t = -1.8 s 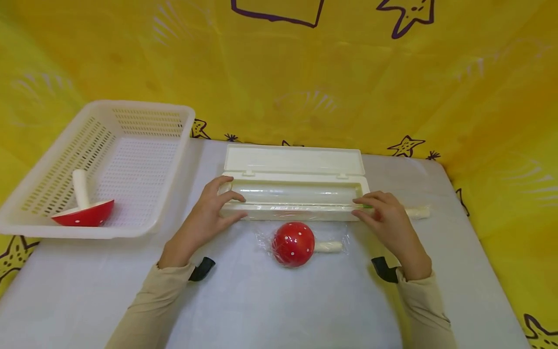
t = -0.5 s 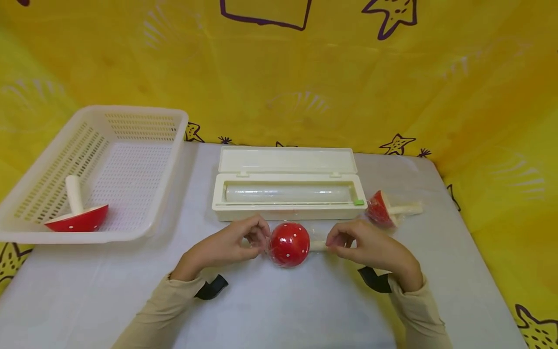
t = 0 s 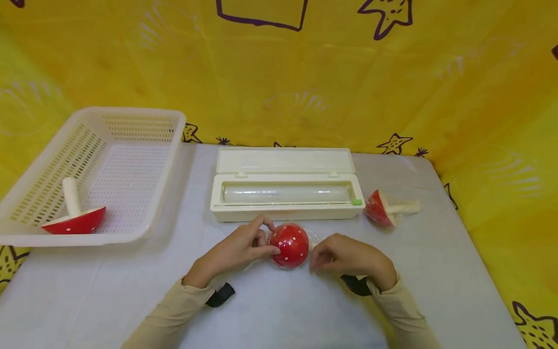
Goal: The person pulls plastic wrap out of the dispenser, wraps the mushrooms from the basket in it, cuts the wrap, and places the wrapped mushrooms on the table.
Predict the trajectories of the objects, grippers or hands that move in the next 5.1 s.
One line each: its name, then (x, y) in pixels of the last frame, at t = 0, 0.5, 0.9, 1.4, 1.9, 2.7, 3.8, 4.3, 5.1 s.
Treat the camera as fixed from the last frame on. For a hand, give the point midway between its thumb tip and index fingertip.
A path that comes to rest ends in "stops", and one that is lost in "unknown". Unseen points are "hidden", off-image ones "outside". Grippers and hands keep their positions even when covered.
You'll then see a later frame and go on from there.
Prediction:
red and white toy mushroom: (290, 246) (292, 247) (292, 247) (285, 245) (290, 243) (314, 248) (394, 236) (398, 233) (398, 233)
left hand: (273, 247) (269, 248) (265, 262) (266, 251) (266, 245) (275, 242) (258, 222) (239, 206) (244, 204)
right hand: (314, 272) (312, 250) (303, 258) (300, 254) (303, 245) (332, 246) (411, 238) (403, 218) (323, 207)

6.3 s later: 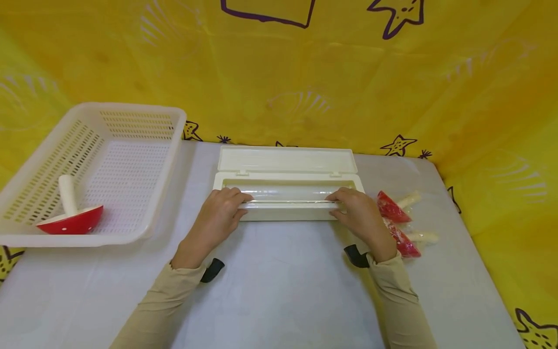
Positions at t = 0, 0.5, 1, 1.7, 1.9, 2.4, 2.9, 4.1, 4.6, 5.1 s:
white plastic wrap dispenser: (288, 189) (288, 188) (288, 179) (286, 174) stops
left hand: (244, 207) (245, 206) (246, 196) (246, 188) (245, 185) (242, 178) (246, 185) (242, 178) stops
right hand: (327, 207) (328, 206) (326, 199) (320, 192) (324, 188) (340, 185) (330, 190) (332, 178) stops

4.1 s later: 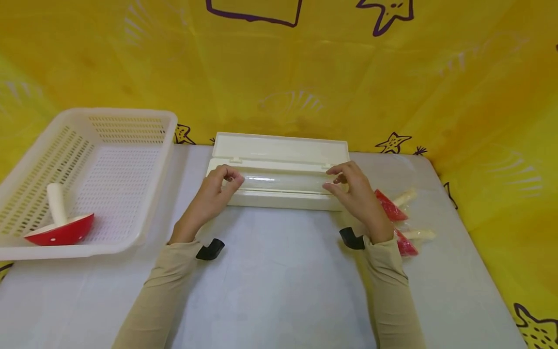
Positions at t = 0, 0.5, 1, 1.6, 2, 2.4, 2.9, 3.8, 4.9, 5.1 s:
clear plastic wrap sheet: (283, 180) (286, 179) (286, 179) (286, 178) (286, 176) (286, 174) (288, 177) (288, 177) (289, 162) (289, 159)
left hand: (236, 180) (236, 182) (237, 183) (236, 178) (235, 175) (233, 173) (233, 175) (233, 176) (233, 155) (231, 151)
right hand: (326, 178) (331, 177) (331, 178) (330, 173) (334, 169) (337, 164) (340, 173) (338, 174) (340, 153) (341, 150)

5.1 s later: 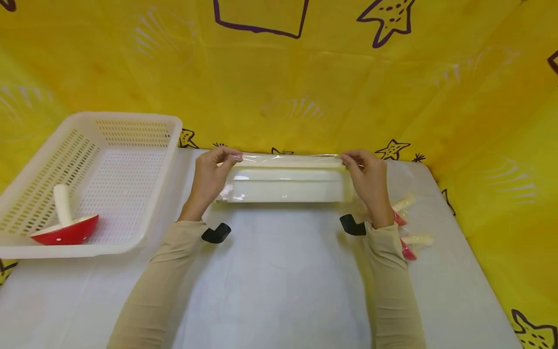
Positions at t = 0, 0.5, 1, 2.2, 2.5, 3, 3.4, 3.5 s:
clear plastic wrap sheet: (290, 164) (292, 158) (294, 153) (293, 139) (293, 137) (291, 131) (292, 127) hidden
left hand: (234, 155) (233, 141) (230, 129) (228, 106) (227, 102) (226, 93) (227, 87) unknown
right hand: (341, 155) (348, 145) (357, 135) (362, 113) (362, 110) (363, 102) (365, 97) unknown

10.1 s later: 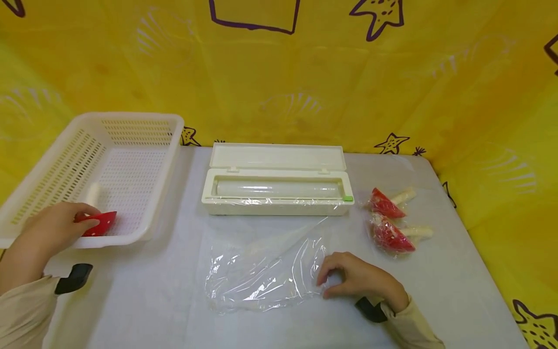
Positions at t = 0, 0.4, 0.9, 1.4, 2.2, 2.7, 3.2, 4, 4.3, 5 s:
red and white toy mushroom: hidden (93, 202) (136, 199) (178, 212) (262, 244) (269, 245) (270, 243) (266, 243) stops
clear plastic wrap sheet: (270, 260) (270, 260) (269, 260) (270, 261) (273, 262) (274, 262) (274, 262) (273, 261) (274, 258) (274, 238)
right hand: (319, 295) (318, 296) (318, 296) (318, 297) (323, 309) (323, 307) (322, 306) (324, 307) (328, 307) (324, 264)

